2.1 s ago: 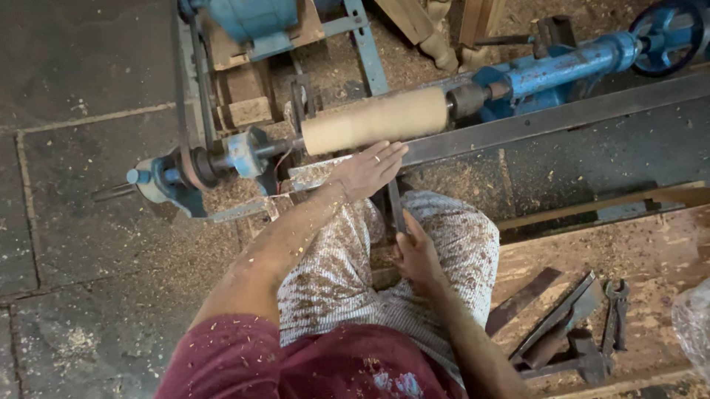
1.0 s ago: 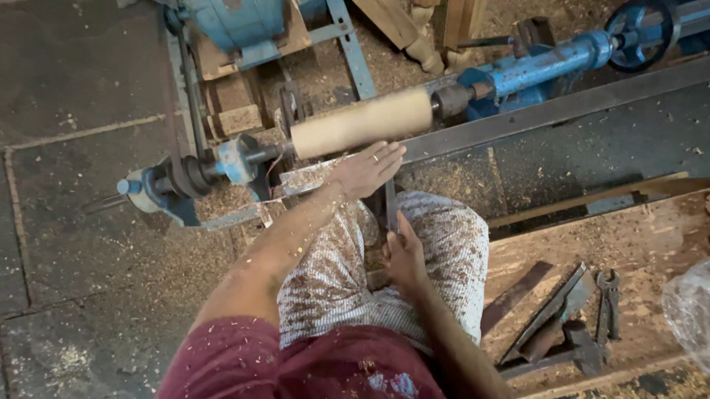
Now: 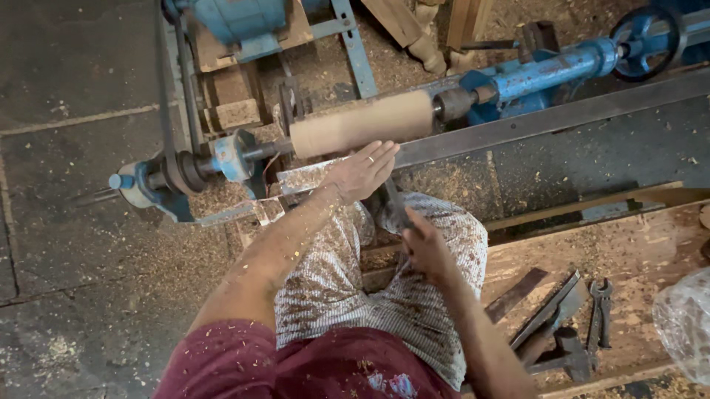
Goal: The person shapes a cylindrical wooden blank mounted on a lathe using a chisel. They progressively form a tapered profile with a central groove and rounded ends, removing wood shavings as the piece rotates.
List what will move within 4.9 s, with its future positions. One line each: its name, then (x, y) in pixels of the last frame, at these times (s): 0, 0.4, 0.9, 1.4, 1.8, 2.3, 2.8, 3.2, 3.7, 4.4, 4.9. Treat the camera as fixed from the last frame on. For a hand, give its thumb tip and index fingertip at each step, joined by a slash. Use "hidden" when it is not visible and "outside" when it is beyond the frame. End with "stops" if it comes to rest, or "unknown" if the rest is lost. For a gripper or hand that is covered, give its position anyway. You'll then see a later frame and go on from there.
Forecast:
flat steel chisel: (395, 199) (424, 191) (404, 201) (388, 215) (387, 208) (386, 205) (386, 199) (405, 232) (388, 207) (393, 203) (386, 209)
left hand: (376, 175)/(392, 156) (394, 224)/(407, 198) (338, 260)/(340, 249) (362, 191)/(392, 174) (370, 186)/(395, 167) (369, 184)/(391, 164) (372, 179)/(392, 158) (393, 206)/(409, 192) (367, 185)/(390, 169) stops
right hand: (407, 230)/(398, 203) (414, 225)/(417, 199) (405, 235)/(405, 212) (388, 247)/(393, 222) (385, 240)/(390, 217) (386, 239)/(391, 215) (386, 233)/(393, 210) (411, 263)/(418, 239) (390, 239)/(395, 216) (405, 234)/(405, 210) (383, 245)/(390, 222)

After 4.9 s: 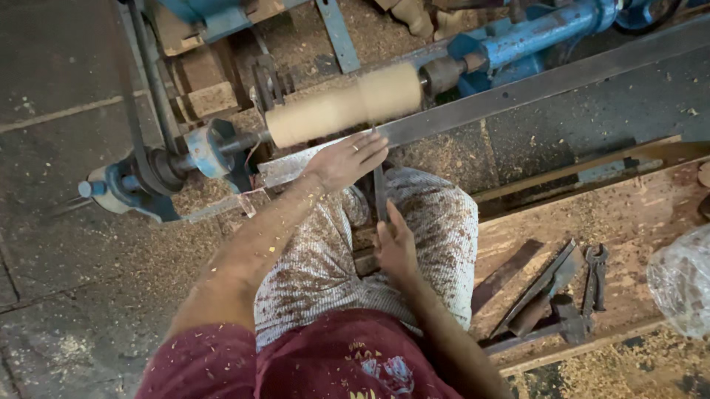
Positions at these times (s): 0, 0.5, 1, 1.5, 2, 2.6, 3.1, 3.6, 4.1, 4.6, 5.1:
flat steel chisel: (379, 191) (382, 190) (378, 195) (380, 187) (381, 189) (378, 184) (392, 181) (381, 198) (374, 196) (380, 191) (380, 183)
left hand: (360, 169)/(382, 149) (360, 166)/(380, 145) (358, 170)/(383, 152) (361, 164)/(384, 144) (361, 161)/(384, 143) (357, 164)/(381, 143) (362, 158)/(380, 140) (369, 236)/(378, 202) (380, 217)/(379, 229) (358, 180)/(384, 153) (356, 168)/(375, 146)
right hand: (378, 228)/(385, 203) (386, 222)/(386, 196) (378, 229)/(382, 204) (382, 222)/(388, 197) (383, 221)/(387, 194) (375, 221)/(381, 196) (406, 214)/(402, 189) (382, 221)/(375, 198) (370, 240)/(377, 213) (381, 218)/(386, 192) (387, 209)/(388, 185)

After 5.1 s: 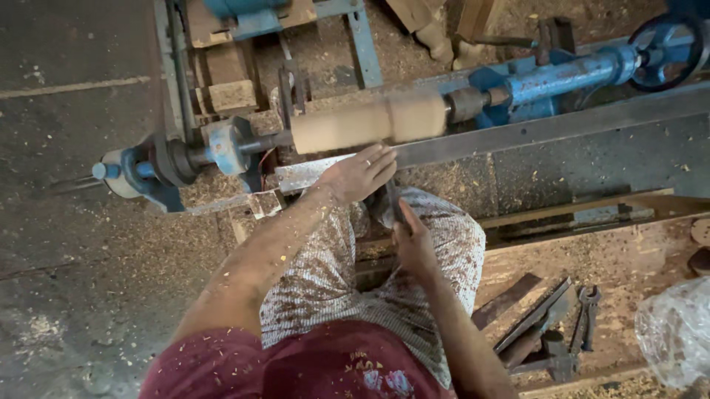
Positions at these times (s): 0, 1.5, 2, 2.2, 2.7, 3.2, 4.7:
flat steel chisel: (393, 197) (384, 199) (380, 201) (375, 203) (388, 195) (379, 201) (379, 199)
left hand: (371, 180)/(393, 161) (365, 184)/(377, 162) (359, 183)/(380, 164) (364, 182)/(382, 162) (361, 189)/(375, 163) (364, 181)/(384, 159) (370, 178)/(392, 157)
right hand: (397, 225)/(399, 200) (393, 227)/(392, 201) (385, 230)/(386, 206) (374, 230)/(381, 207) (399, 224)/(394, 200) (378, 227)/(384, 203) (374, 224)/(384, 201)

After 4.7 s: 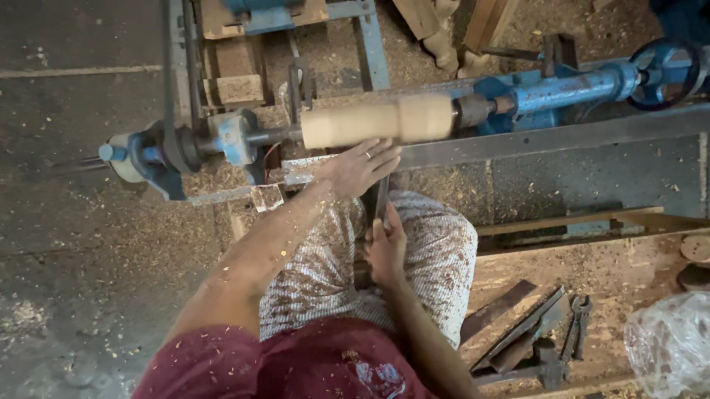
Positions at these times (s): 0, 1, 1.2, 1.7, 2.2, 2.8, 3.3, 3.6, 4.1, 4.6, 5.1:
left hand: (374, 177)/(397, 157) (358, 183)/(376, 161) (364, 179)/(384, 159) (355, 185)/(371, 160) (358, 182)/(379, 161) (358, 186)/(374, 161) (360, 181)/(377, 158) (360, 180)/(380, 157) (360, 182)/(379, 159) (362, 182)/(376, 158) (369, 178)/(391, 157)

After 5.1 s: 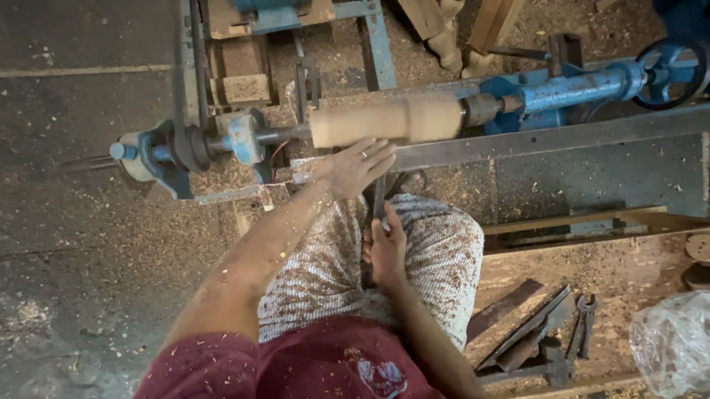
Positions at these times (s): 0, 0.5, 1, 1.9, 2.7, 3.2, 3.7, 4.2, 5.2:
flat steel chisel: (379, 197) (367, 198) (373, 197) (363, 199) (374, 192) (362, 199) (354, 197) (353, 198) (358, 195)
left hand: (372, 175)/(393, 155) (358, 176)/(378, 155) (346, 184)/(359, 159) (351, 182)/(365, 158) (350, 182)/(356, 152) (354, 179)/(368, 155) (337, 179)/(348, 156) (343, 174)/(354, 155) (341, 177)/(347, 156)
right hand: (374, 223)/(383, 203) (368, 222)/(375, 201) (382, 216)/(380, 193) (363, 226)/(368, 204) (388, 215)/(385, 195) (362, 225)/(364, 203) (360, 222)/(363, 200) (354, 225)/(360, 201) (369, 222)/(369, 199)

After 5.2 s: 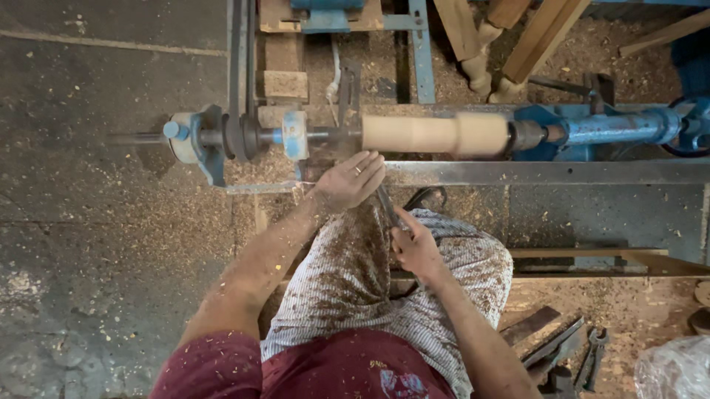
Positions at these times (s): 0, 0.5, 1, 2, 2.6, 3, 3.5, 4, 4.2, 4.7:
flat steel chisel: (387, 205) (385, 203) (359, 220) (411, 212) (416, 209) (419, 207) (404, 212) (400, 211) (403, 210) (411, 205)
left hand: (374, 186)/(383, 166) (372, 194)/(379, 165) (297, 227)/(289, 222) (396, 194)/(420, 178) (400, 194)/(412, 174) (403, 189)/(411, 170) (393, 194)/(414, 177) (392, 188)/(408, 170) (392, 191)/(401, 168) (391, 184)/(398, 165)
right hand: (394, 233)/(394, 211) (397, 226)/(394, 203) (373, 251)/(373, 227) (409, 238)/(416, 217) (423, 238)/(421, 215) (434, 235)/(429, 211) (403, 239)/(409, 216) (399, 238)/(406, 214) (404, 237)/(407, 214) (420, 231)/(413, 207)

